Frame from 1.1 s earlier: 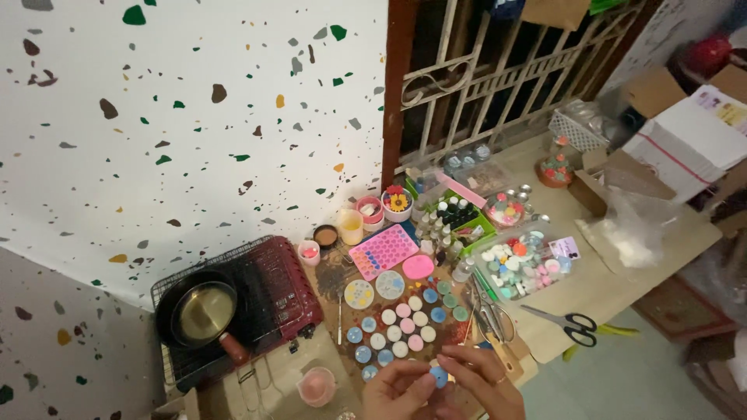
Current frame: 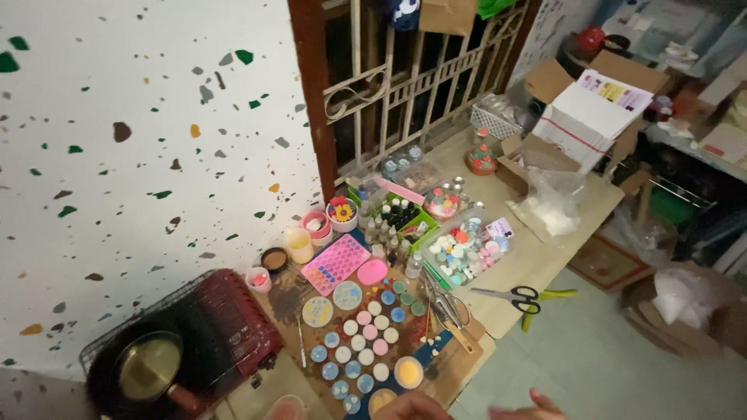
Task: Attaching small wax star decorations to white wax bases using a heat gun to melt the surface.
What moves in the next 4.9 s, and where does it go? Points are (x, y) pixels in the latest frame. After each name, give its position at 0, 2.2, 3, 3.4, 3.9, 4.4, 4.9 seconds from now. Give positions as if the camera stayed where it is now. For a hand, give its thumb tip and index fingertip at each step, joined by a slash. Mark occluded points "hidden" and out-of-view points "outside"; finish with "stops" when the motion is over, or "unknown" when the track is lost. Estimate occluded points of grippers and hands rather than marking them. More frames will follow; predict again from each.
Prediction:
small blue wax decoration: hidden (480, 360) (410, 326) (413, 343) (413, 344) (407, 359) (395, 380)
white tealight wax base: (343, 354) hidden (382, 356) (390, 368) (391, 377) (385, 378) (382, 385)
left hand: (441, 405)/(437, 400) (357, 346)/(348, 325) (395, 375)/(376, 340) (409, 395)/(387, 341) (410, 402)/(388, 349) (405, 402)/(382, 349) (391, 419)/(383, 355)
right hand: (481, 409)/(487, 390) (476, 369)/(474, 355) (414, 339)/(397, 321) (425, 359)/(396, 343) (423, 361)/(400, 339) (412, 384)/(395, 350) (400, 401)/(395, 367)

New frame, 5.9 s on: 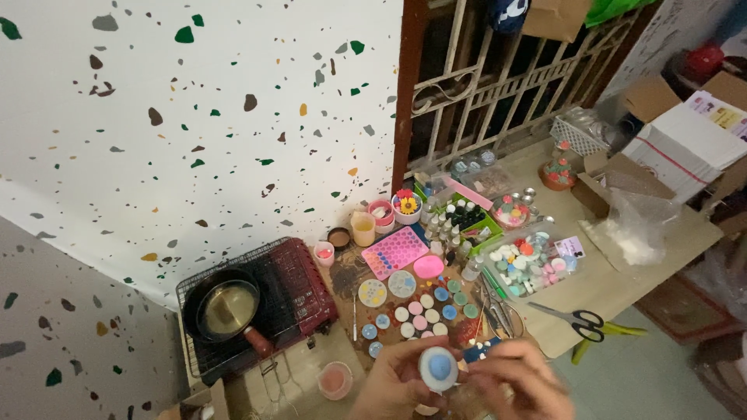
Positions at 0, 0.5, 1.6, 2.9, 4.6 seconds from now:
small blue wax decoration: (439, 367) (451, 355) outside hidden hidden
white tealight wax base: (438, 369) (450, 356) outside hidden hidden
left hand: (435, 394)/(447, 339) (438, 363)/(461, 337) outside unknown
right hand: (472, 378)/(475, 370) (471, 377)/(484, 342) outside unknown

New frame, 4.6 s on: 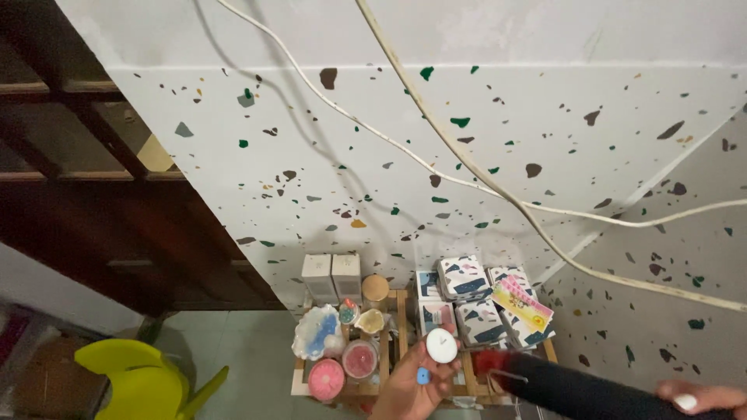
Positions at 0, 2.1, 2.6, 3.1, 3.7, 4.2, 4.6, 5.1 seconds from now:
small blue wax decoration: (423, 376) (435, 389) (435, 388) (433, 387) (431, 385) (431, 378) (441, 378) (444, 375)
white tealight wax base: (441, 345) (451, 357) (450, 356) (448, 355) (448, 353) (448, 344) (449, 337) (453, 335)
black heat gun with red nozzle: hidden hidden hidden hidden (590, 388) (536, 312) (503, 310) (476, 317)
left hand: (422, 342)/(451, 328) (429, 352)/(460, 343) (429, 350)/(461, 341) (428, 351)/(458, 342) (427, 349)/(457, 338) (432, 340)/(460, 328) (430, 333)/(463, 327) (433, 335)/(469, 323)

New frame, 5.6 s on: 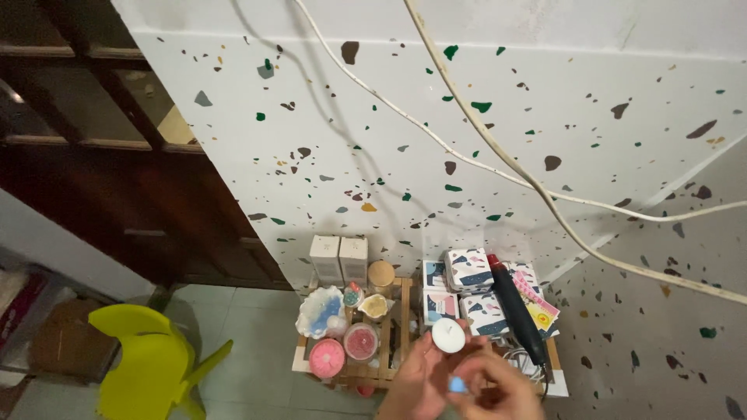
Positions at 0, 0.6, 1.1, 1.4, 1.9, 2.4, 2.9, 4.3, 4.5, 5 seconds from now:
small blue wax decoration: (458, 384) (462, 344) (476, 333) (496, 321) (499, 325) (498, 324) (507, 321) (500, 324) (499, 326) (506, 326)
white tealight wax base: (448, 335) (453, 349) (460, 347) (479, 341) stops
left hand: (430, 332)/(466, 323) (436, 342)/(465, 341) (439, 341)/(471, 341) (451, 333)/(486, 327) (461, 332)/(493, 325) (462, 327)/(496, 321) (457, 330)/(491, 327) (462, 328)/(493, 324) (462, 330)/(493, 326) (463, 336)/(493, 321)
right hand: (450, 401)/(457, 380) (465, 365)/(458, 338) (482, 350)/(470, 322) (505, 334)/(489, 311) (508, 339)/(493, 314) (508, 339)/(493, 312) (514, 333)/(499, 308) (509, 340)/(497, 315) (507, 341)/(496, 317) (511, 338)/(499, 309)

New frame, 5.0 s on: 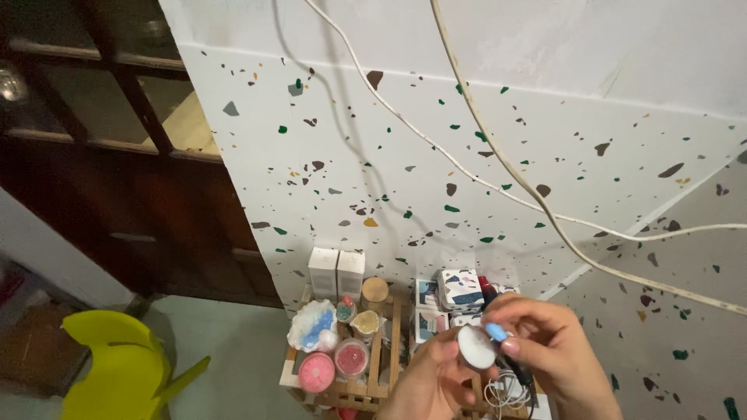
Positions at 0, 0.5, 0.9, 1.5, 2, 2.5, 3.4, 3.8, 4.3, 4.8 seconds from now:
small blue wax decoration: (496, 333) (488, 338) (501, 362) (490, 332) (484, 314) (478, 325) (470, 333) (467, 346) (464, 351) (465, 356)
white tealight wax base: (476, 346) (443, 363) (441, 363) (437, 364) (435, 361) (432, 358) (455, 362) stops
left hand: (455, 342)/(484, 328) (424, 364)/(445, 332) (422, 362)/(448, 336) (421, 366)/(447, 340) (417, 360)/(444, 333) (412, 356)/(442, 332) (429, 359)/(464, 342) stops
right hand: (501, 345)/(490, 316) (503, 326)/(487, 324) (458, 370)/(451, 358) (451, 367)/(447, 360) (478, 325)/(470, 316) (487, 321)/(471, 311) (483, 334)/(474, 327) (474, 357)/(471, 340) (470, 363)/(468, 348) (469, 367)/(469, 350)

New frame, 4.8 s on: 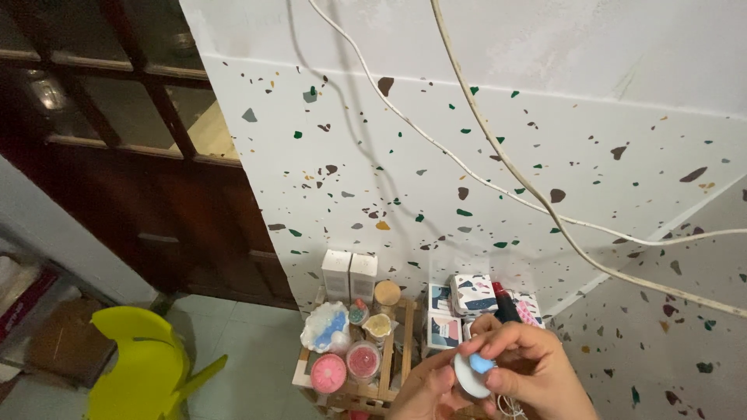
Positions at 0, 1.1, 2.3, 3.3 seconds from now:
small blue wax decoration: (481, 364) (469, 369) (461, 374) (409, 360)
white tealight wax base: (470, 376) (464, 377) (461, 376) (409, 362)
left hand: (447, 367)/(476, 347) (443, 372)/(474, 353) (441, 376)/(462, 345) (404, 369)/(402, 357)
right hand: (485, 376)/(486, 359) (481, 382)/(468, 357) (487, 373)/(471, 345) (416, 363)/(408, 344)

